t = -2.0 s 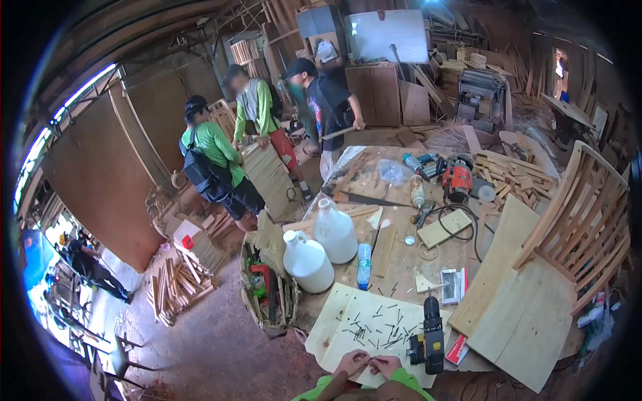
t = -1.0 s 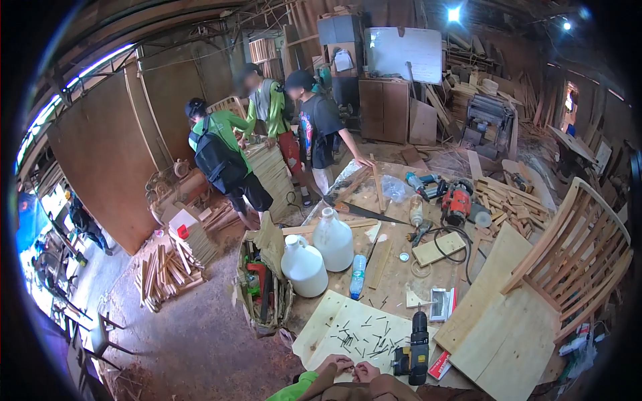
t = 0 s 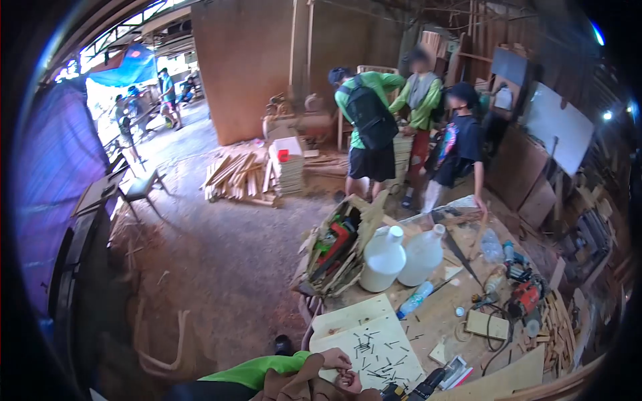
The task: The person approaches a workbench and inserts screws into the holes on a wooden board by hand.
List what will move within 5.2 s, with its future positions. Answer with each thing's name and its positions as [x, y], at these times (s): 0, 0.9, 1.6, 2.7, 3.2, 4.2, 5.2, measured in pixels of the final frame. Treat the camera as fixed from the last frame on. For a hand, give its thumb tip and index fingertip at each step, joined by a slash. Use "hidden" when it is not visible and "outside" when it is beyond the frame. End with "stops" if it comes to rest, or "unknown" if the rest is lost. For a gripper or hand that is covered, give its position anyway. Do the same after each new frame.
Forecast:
black screw: [348, 371] [349, 371] [345, 369] outside outside hidden hidden
right hand: [340, 376]/[345, 374] [346, 373]/[348, 371] [341, 371]/[345, 373] outside outside stops

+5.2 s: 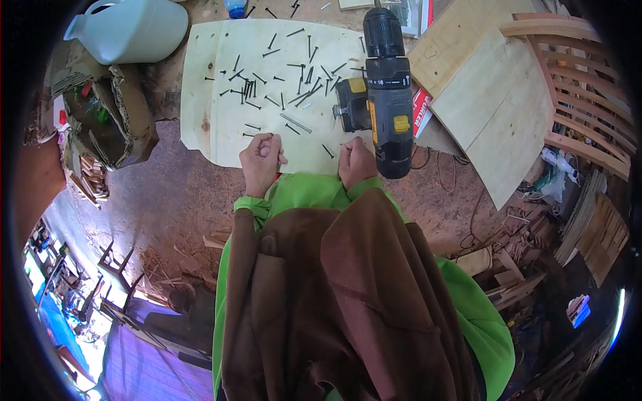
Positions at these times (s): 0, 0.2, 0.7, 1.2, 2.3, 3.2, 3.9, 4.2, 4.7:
left hand: [278, 137]/[278, 139] [278, 136]/[277, 138] [278, 136]/[277, 139] [277, 137]/[277, 140] [277, 139]/[278, 139] [202, 73]/[202, 67] [204, 70]/[206, 66] [205, 70]/[207, 67] [196, 81]/[197, 76]

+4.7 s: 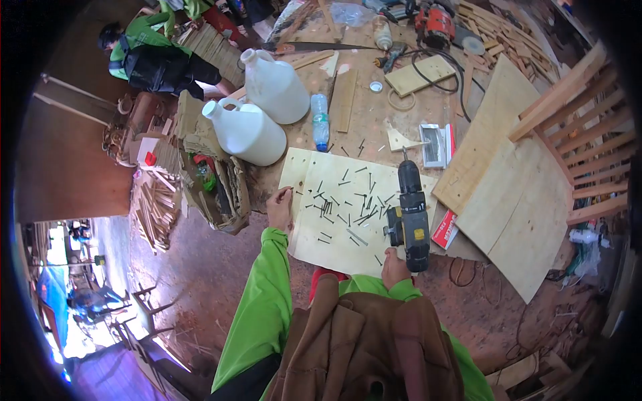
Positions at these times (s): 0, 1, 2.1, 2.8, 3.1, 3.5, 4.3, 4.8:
right hand: [388, 256]/[387, 252] [316, 159]/[315, 147] [313, 151]/[313, 146] [310, 154]/[308, 151] [311, 152]/[310, 150] [312, 150]/[310, 147] [307, 157]/[310, 153] [302, 154]/[307, 155]

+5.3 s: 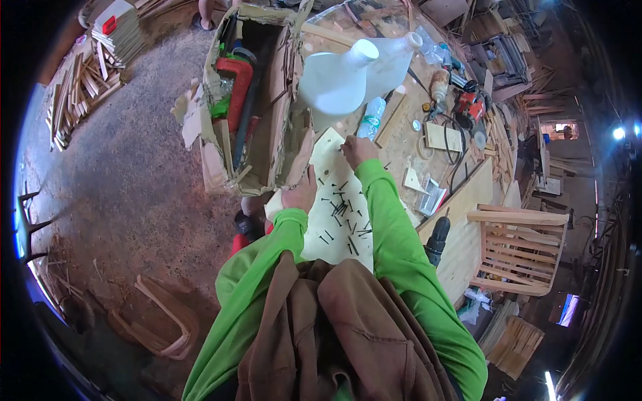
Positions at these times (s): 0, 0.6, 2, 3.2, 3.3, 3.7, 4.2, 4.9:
black screw: [341, 148] [342, 150] [352, 165] [351, 159] [351, 159] [351, 160] [358, 212] [356, 245]
left hand: [310, 170]/[304, 165] [311, 170]/[306, 168] [320, 174]/[317, 172] [319, 174]/[314, 172] stops
right hand: [342, 146]/[347, 147] [344, 148]/[352, 152] [356, 167]/[359, 173] [356, 158]/[360, 162] [355, 156]/[362, 160] [351, 160]/[358, 168] [360, 216]/[362, 214] [357, 247]/[359, 245]

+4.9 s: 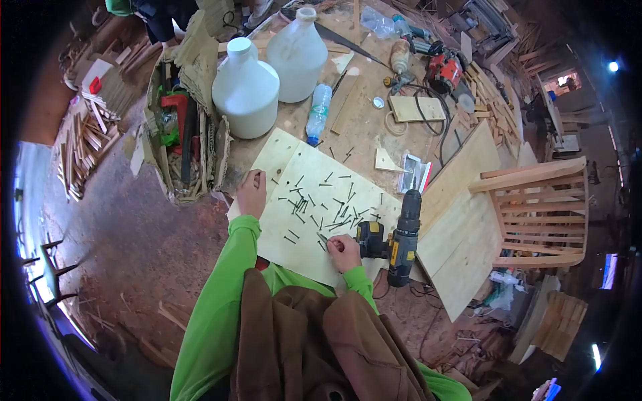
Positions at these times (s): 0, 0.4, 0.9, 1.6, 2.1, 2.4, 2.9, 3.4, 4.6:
black screw: [327, 241] [327, 238] [328, 238] [324, 241] [323, 240] [324, 241] [325, 239] [324, 240] [289, 238]
left hand: [263, 174]/[261, 172] [261, 189]/[259, 188] [267, 193]/[266, 190] [288, 183]/[286, 179] [291, 189]/[289, 186] [292, 188]/[290, 185] [286, 196]/[284, 195] [279, 235]/[277, 233] [289, 243]/[285, 237]
right hand: [328, 243]/[331, 240] [328, 242]/[331, 241] [329, 241]/[332, 241] [327, 242]/[332, 240] [327, 242]/[332, 240] [326, 243]/[332, 241] [327, 243]/[332, 241] [326, 243]/[328, 241] [293, 237]/[294, 234]

